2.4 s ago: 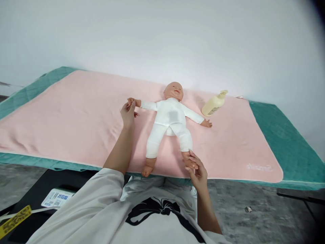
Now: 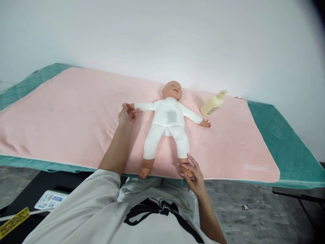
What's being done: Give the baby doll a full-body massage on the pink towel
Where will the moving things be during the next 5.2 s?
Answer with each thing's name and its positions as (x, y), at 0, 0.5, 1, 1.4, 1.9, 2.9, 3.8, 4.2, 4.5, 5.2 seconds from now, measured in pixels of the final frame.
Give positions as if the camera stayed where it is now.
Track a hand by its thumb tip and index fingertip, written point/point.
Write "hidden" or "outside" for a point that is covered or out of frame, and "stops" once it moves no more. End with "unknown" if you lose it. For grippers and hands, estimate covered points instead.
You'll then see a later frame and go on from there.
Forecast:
left hand: (123, 102)/(130, 105) (125, 100)/(131, 107) (148, 109)/(144, 103) (159, 120)/(160, 115) (159, 122)/(161, 118) (134, 102)/(132, 102) (128, 104)/(129, 106) (137, 102)/(135, 102) (153, 114)/(151, 106) (158, 120)/(157, 112)
right hand: (183, 173)/(183, 166) (184, 173)/(180, 167) (187, 161)/(189, 150) (184, 148)/(186, 135) (182, 141)/(183, 129) (182, 173)/(179, 166) (184, 173)/(182, 166) (194, 162)/(196, 152) (191, 152)/(192, 140) (187, 139)/(187, 129)

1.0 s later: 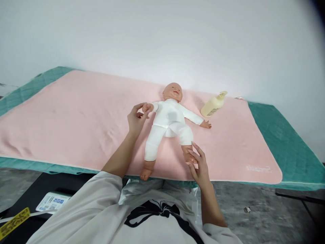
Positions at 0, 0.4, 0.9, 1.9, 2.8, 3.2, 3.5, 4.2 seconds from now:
left hand: (149, 111)/(145, 104) (160, 122)/(161, 116) (160, 123)/(162, 119) (134, 104)/(132, 104) (129, 105)/(130, 108) (137, 104)/(136, 103) (154, 115)/(152, 108) (159, 121)/(158, 114)
right hand: (188, 162)/(190, 151) (185, 149)/(187, 136) (182, 142)/(183, 131) (183, 174)/(180, 167) (185, 174)/(183, 167) (195, 164)/(197, 153) (192, 153)/(193, 141) (187, 141)/(188, 130)

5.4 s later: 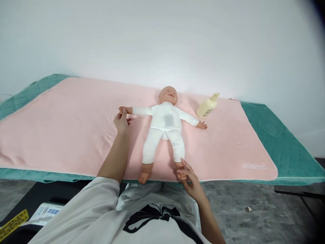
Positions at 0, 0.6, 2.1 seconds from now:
left hand: (124, 108)/(127, 112) (121, 108)/(124, 109) (154, 123)/(152, 114)
right hand: (182, 176)/(178, 172) (183, 176)/(180, 170) (178, 147)/(176, 139)

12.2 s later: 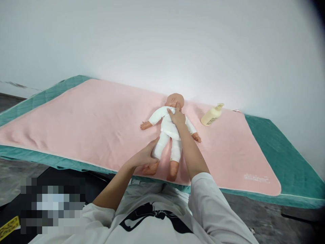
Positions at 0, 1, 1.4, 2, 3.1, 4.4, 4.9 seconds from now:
left hand: (161, 159)/(166, 138) (170, 132)/(173, 132) (170, 131)/(174, 132) (170, 132)/(174, 128) (175, 126)/(175, 127) (174, 123)/(176, 122) (177, 120)/(178, 121)
right hand: (168, 108)/(178, 102) (180, 134)/(176, 134) (180, 132)/(176, 134) (180, 133)/(175, 130) (177, 124)/(174, 127) (181, 122)/(177, 119) (179, 116)/(175, 115)

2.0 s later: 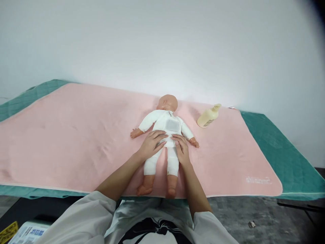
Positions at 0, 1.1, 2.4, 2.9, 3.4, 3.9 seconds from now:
left hand: (166, 142)/(169, 137) (171, 134)/(171, 134) (169, 131)/(172, 129) (172, 126)/(174, 127) (172, 129)/(175, 128) (173, 129)/(171, 122)
right hand: (176, 142)/(171, 138) (173, 131)/(170, 134) (176, 129)/(172, 125) (174, 122)/(170, 121) (176, 124)/(172, 122) (173, 125)/(169, 121)

